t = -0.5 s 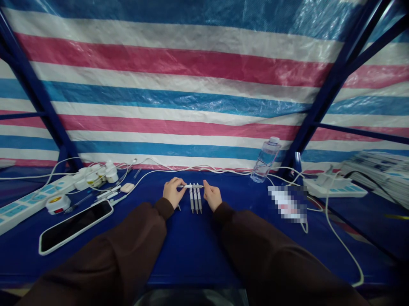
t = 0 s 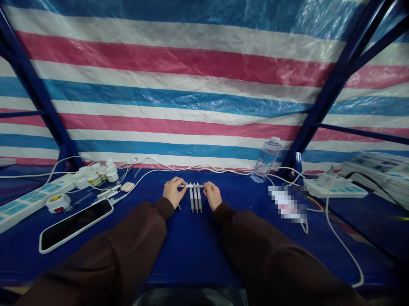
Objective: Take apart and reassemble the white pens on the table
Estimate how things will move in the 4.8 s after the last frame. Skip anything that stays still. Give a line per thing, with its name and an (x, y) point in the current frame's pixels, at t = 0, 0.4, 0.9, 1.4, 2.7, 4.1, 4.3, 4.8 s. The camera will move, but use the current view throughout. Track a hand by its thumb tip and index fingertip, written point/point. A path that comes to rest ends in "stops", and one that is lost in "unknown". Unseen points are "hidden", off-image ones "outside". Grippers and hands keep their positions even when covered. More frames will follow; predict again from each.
white pen with grey grip: (192, 185) (192, 186) (190, 182) (180, 187) (181, 193) (187, 188) (187, 195) (187, 197)
left hand: (186, 186)/(187, 186) (190, 186)/(189, 186) (189, 182)/(183, 175) (179, 174)/(173, 171) (179, 174)/(174, 175) (189, 186)/(189, 184) (186, 190)/(188, 190) (189, 193)/(188, 188)

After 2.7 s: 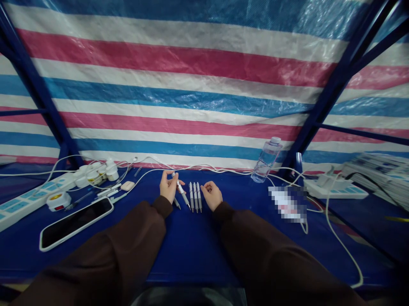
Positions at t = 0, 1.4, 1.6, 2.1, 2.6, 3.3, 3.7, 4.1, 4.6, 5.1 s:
white pen with grey grip: (182, 192) (187, 187) (188, 194) (188, 196) stops
white pen with grey grip: (176, 203) (176, 203) (176, 203) (176, 203) (176, 203) (174, 198) (173, 195) (183, 179) (185, 180) (189, 194)
left hand: (179, 174)/(174, 175) (189, 185)/(189, 184) (186, 190)/(188, 189) (189, 193)/(188, 188) (189, 194)/(190, 189) (185, 188)/(186, 184) (175, 193)/(174, 179) (178, 185)/(181, 173) (184, 184)/(191, 181) (194, 193)/(194, 192)
right hand: (203, 186)/(204, 189) (190, 199)/(197, 203) (189, 202)/(196, 206) (200, 192)/(200, 188) (200, 192)/(198, 191) (199, 192)/(198, 190) (199, 191)/(198, 189) (202, 187)/(201, 184) (204, 187)/(200, 179) (200, 189)/(194, 180)

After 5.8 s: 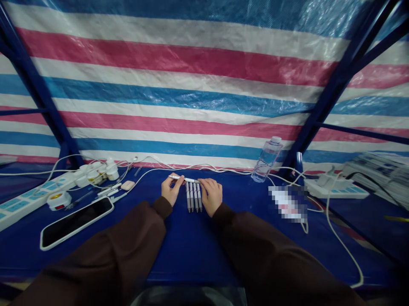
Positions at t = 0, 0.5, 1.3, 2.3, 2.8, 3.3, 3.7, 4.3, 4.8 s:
white pen with grey grip: (187, 179) (185, 180) (186, 182) (187, 182) (186, 181) (177, 175) (177, 174) (172, 174) (176, 174)
left hand: (183, 177)/(183, 182) (180, 174)/(179, 186) (175, 173)/(178, 185) (179, 175)/(180, 185) (178, 175)/(179, 184) (172, 175)/(176, 179) (173, 174)/(179, 178) (170, 174)/(175, 177) (172, 174)/(174, 179)
right hand: (203, 185)/(198, 180) (198, 187)/(198, 183) (203, 182)/(200, 190) (199, 186)/(196, 184) (206, 187)/(205, 185) (207, 183)/(207, 181) (206, 181)/(206, 182) stops

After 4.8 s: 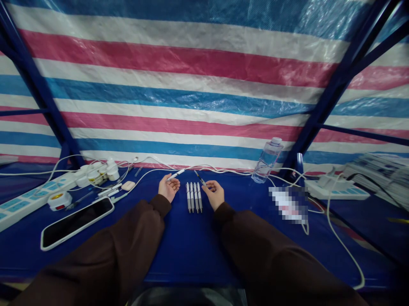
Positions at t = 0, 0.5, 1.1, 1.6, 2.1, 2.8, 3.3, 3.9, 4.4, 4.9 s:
white pen with grey grip: (176, 174) (181, 177) (182, 178) (184, 178) (186, 180) (187, 181) stops
left hand: (172, 175)/(175, 180) (175, 176)/(174, 181) (176, 176)/(172, 183) (178, 176)/(174, 185) (177, 174)/(174, 185) stops
right hand: (203, 186)/(206, 185) (203, 187)/(205, 186) (203, 188)/(205, 186) (206, 190)/(205, 187) (207, 189)/(205, 187) (200, 187)/(198, 186) (200, 185)/(199, 184) (205, 184)/(205, 190) stops

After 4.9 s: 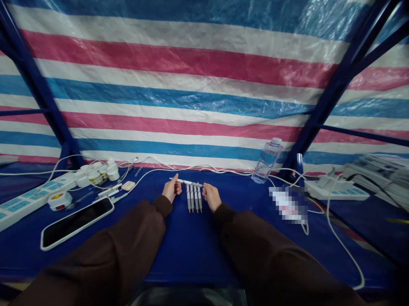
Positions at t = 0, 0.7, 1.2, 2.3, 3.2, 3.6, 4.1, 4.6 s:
white pen with grey grip: (189, 183) (190, 182) (187, 181) (181, 193) (177, 194) (182, 194) stops
left hand: (180, 173)/(177, 185) (179, 172)/(178, 185) (179, 174)/(182, 181) (179, 175)/(176, 173) (179, 175)/(178, 173) (185, 185)/(181, 174) (186, 187)/(184, 182) (183, 188)/(184, 186)

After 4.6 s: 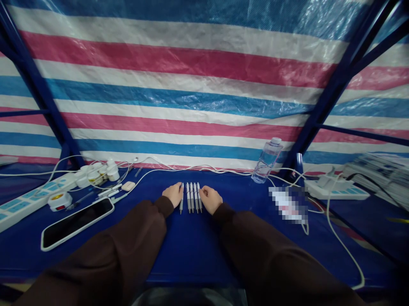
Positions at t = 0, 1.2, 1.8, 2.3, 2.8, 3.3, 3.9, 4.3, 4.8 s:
white pen with grey grip: (199, 198) (199, 198) (199, 198) (203, 196) (204, 183) (194, 186) stops
left hand: (183, 188)/(184, 186) (181, 189)/(183, 184) (180, 188)/(183, 181) (182, 188)/(183, 182) (187, 185)/(189, 173) (192, 190)/(198, 183) (191, 188)/(190, 185) (193, 189)/(190, 187) (193, 189)/(188, 189)
right hand: (200, 189)/(202, 196) (201, 192)/(199, 191) (199, 195)/(202, 196) (202, 195)/(206, 198) (204, 185)/(205, 188) (200, 188)/(197, 185) (201, 191)/(195, 184) (201, 190)/(196, 188) (199, 190)/(196, 187)

